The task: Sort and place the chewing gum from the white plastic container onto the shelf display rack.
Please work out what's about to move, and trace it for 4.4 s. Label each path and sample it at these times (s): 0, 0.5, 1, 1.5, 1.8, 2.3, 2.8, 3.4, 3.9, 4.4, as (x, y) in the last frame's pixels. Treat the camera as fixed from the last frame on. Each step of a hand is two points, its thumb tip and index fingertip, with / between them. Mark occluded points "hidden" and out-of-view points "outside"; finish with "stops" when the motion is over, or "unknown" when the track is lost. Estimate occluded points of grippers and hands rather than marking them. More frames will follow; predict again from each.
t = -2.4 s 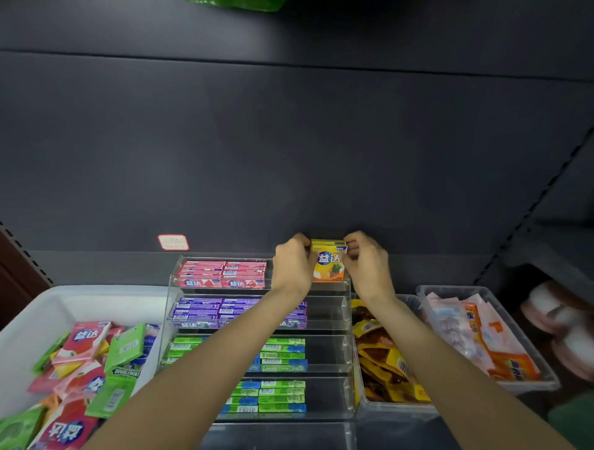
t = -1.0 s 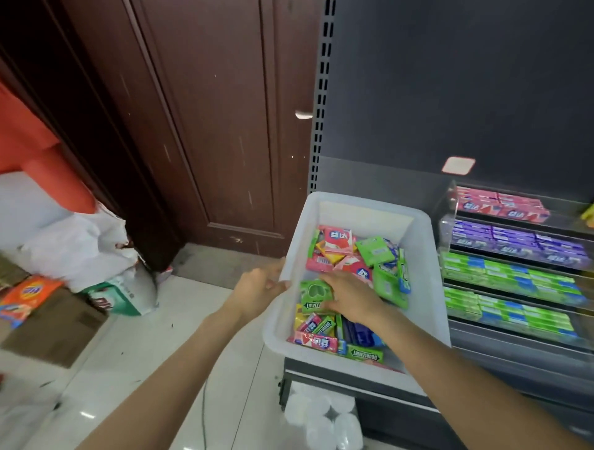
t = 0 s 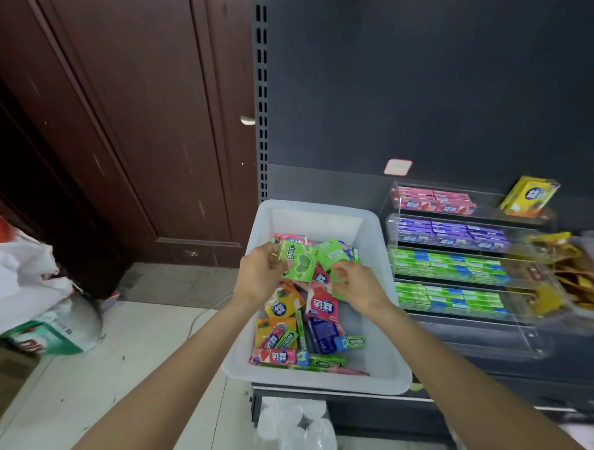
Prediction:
green Doublemint gum box: (297, 261) (290, 260) (404, 218) (559, 227) (554, 220) (546, 223) (536, 232) (543, 247) (529, 251) (528, 250)
green Doublemint gum box: (339, 283) (334, 274) (438, 239) (585, 242) (555, 244) (523, 257) (524, 261) stops
left hand: (291, 258)/(281, 259) (281, 257)/(276, 256) (390, 215)/(383, 213) (543, 222)/(537, 214) (541, 213)/(538, 206) (537, 217)/(537, 209) (537, 227)/(534, 219) (555, 251)/(553, 239) (529, 247)/(530, 236) (524, 245)/(524, 229)
right hand: (329, 282)/(330, 268) (345, 274)/(338, 268) (460, 226)/(464, 220) outside (572, 239)/(586, 235) (545, 250)/(537, 240) (554, 249)/(542, 238) (564, 250)/(556, 238) (552, 256)/(550, 246) (535, 249)/(532, 236)

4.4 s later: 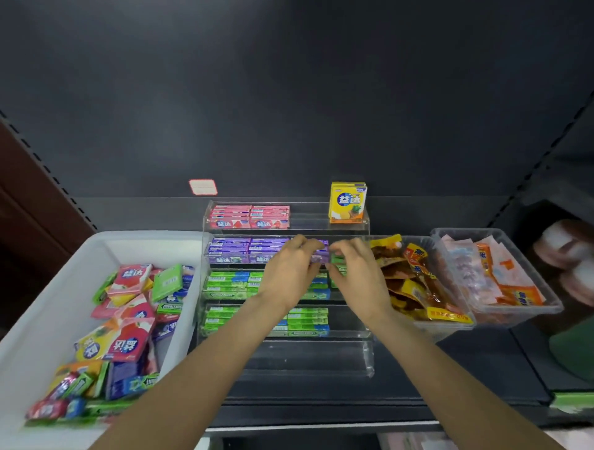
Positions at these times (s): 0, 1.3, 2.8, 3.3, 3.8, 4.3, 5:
pink gum box: (130, 340) (109, 344) (119, 261) (308, 201) (345, 201) (343, 214) (347, 193)
pink gum box: (135, 309) (135, 309) (179, 266) (363, 207) (384, 190) (356, 193) (347, 210)
left hand: (316, 257)/(321, 239) (14, 332)/(24, 302) (95, 255)/(103, 250) (291, 192)/(293, 186) (339, 187)/(338, 179) (323, 190)/(327, 185) (337, 194)/(333, 187)
right hand: (327, 260)/(329, 246) (101, 329)/(101, 321) (176, 262)/(182, 248) (365, 196)/(369, 191) (383, 182)/(388, 171) (359, 184)/(355, 171) (352, 202)/(357, 178)

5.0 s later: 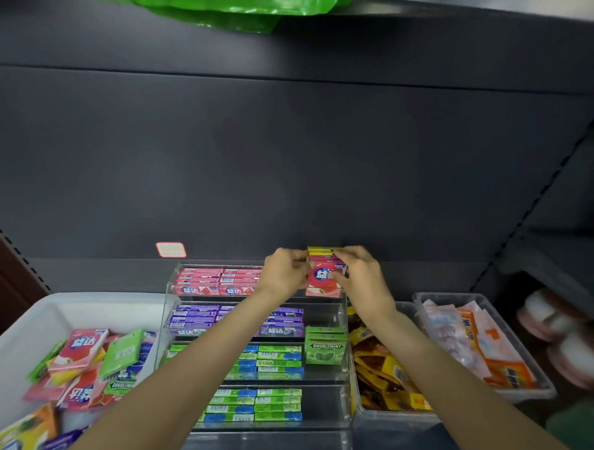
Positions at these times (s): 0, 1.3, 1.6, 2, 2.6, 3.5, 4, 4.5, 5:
green gum stick pack: outside outside outside outside outside outside outside (100, 379) (234, 403)
green gum stick pack: outside outside outside outside outside outside outside (158, 410) (297, 429)
left hand: (314, 262)/(310, 253) outside outside outside outside outside outside (102, 389)/(115, 377) (229, 412)/(231, 391)
right hand: (329, 271)/(335, 244) (27, 406)/(34, 386) outside/(31, 429) outside outside/(3, 449) outside/(22, 446) (13, 404)/(6, 396) (182, 396)/(172, 387) (314, 429)/(313, 427)

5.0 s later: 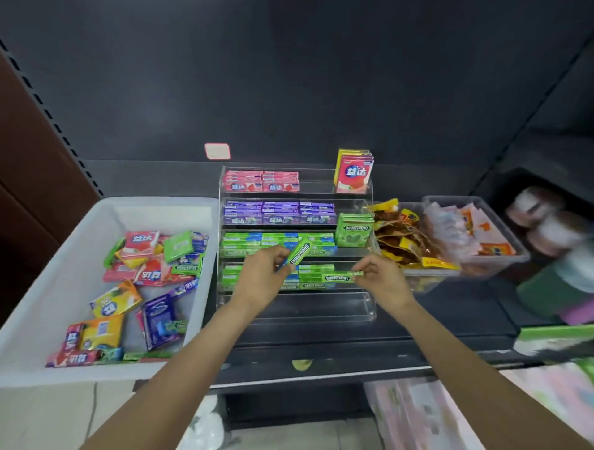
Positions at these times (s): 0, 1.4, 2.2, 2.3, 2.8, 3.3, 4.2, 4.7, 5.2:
green gum stick pack: (297, 254) (208, 286) (244, 307) (241, 312) (233, 317) (241, 311) stops
green gum stick pack: (342, 276) (239, 319) stops
pink gum stick pack: (71, 340) (71, 340) (71, 340) (71, 340) (71, 340) (76, 332) (83, 318) (22, 289) (14, 291)
pink gum stick pack: (74, 358) (74, 358) (74, 358) (74, 358) (74, 358) (74, 358) (74, 358) (74, 358) (78, 336)
left hand: (293, 262)/(290, 252) (200, 292)/(203, 277) (203, 298)/(195, 281) (202, 299)/(195, 281) (202, 298)/(196, 284) (100, 295)/(107, 292) (10, 315)/(26, 293) (11, 298)/(21, 292) (3, 300)/(15, 292)
right hand: (352, 279)/(354, 273) (238, 302)/(232, 283) (250, 303)/(242, 293) (244, 308)/(240, 298) (234, 320)/(229, 303) (184, 282)/(171, 277) (79, 305)/(89, 296) (71, 321)/(79, 307) (63, 335)/(65, 323)

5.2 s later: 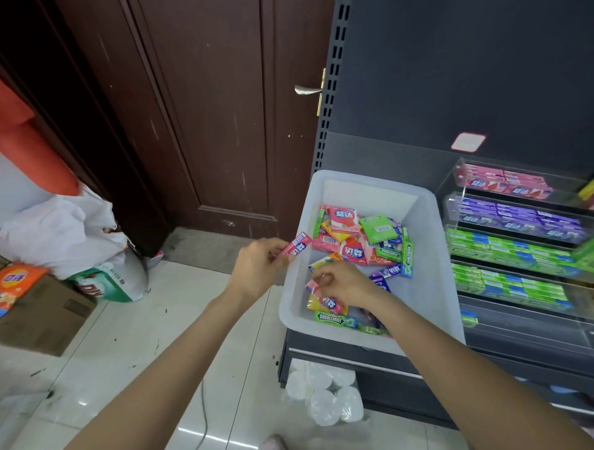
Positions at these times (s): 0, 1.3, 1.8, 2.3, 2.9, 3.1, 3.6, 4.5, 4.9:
pink gum stick pack: (295, 247) (563, 172) (563, 171) (559, 172) (587, 171) outside (593, 183) (570, 192) (573, 194)
pink gum stick pack: (325, 297) (579, 189) (564, 194) (559, 198) (570, 200) stops
left hand: (291, 253)/(294, 248) (547, 178)/(539, 171) (550, 179)/(543, 172) (548, 179)/(541, 171) (571, 174)/(572, 167) (587, 171)/(589, 153) (587, 179)/(590, 173) (574, 197)/(572, 182) (574, 194)/(582, 183)
right hand: (313, 293)/(309, 282) outside (592, 192)/(573, 180) (582, 196)/(576, 192) outside outside outside outside outside

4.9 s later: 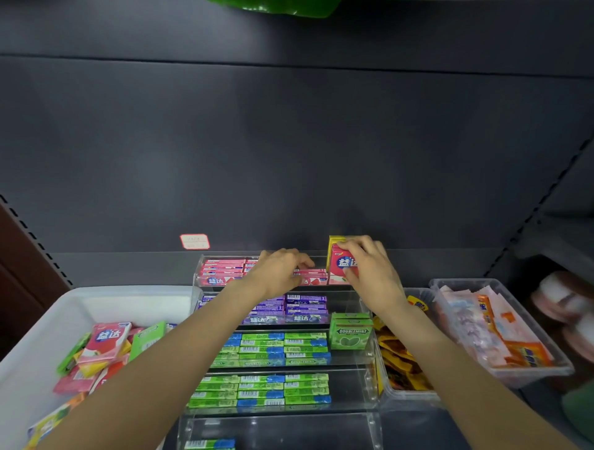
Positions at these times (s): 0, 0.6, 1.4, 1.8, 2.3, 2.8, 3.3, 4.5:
yellow gum box: hidden hidden outside outside outside (88, 394) (118, 378) (306, 349)
yellow gum box: (55, 425) (55, 425) (55, 425) (55, 425) (55, 425) (60, 428) (114, 411) (264, 355)
left hand: (303, 275)/(314, 261) (302, 271)/(309, 255) outside outside outside (20, 413)/(42, 384) (80, 426)/(92, 381) (251, 351)/(256, 341)
right hand: (342, 267)/(340, 238) (339, 261)/(338, 236) (64, 402)/(69, 382) outside/(99, 415) outside/(59, 446) (82, 396)/(91, 389) (107, 390)/(126, 341) (311, 337)/(309, 351)

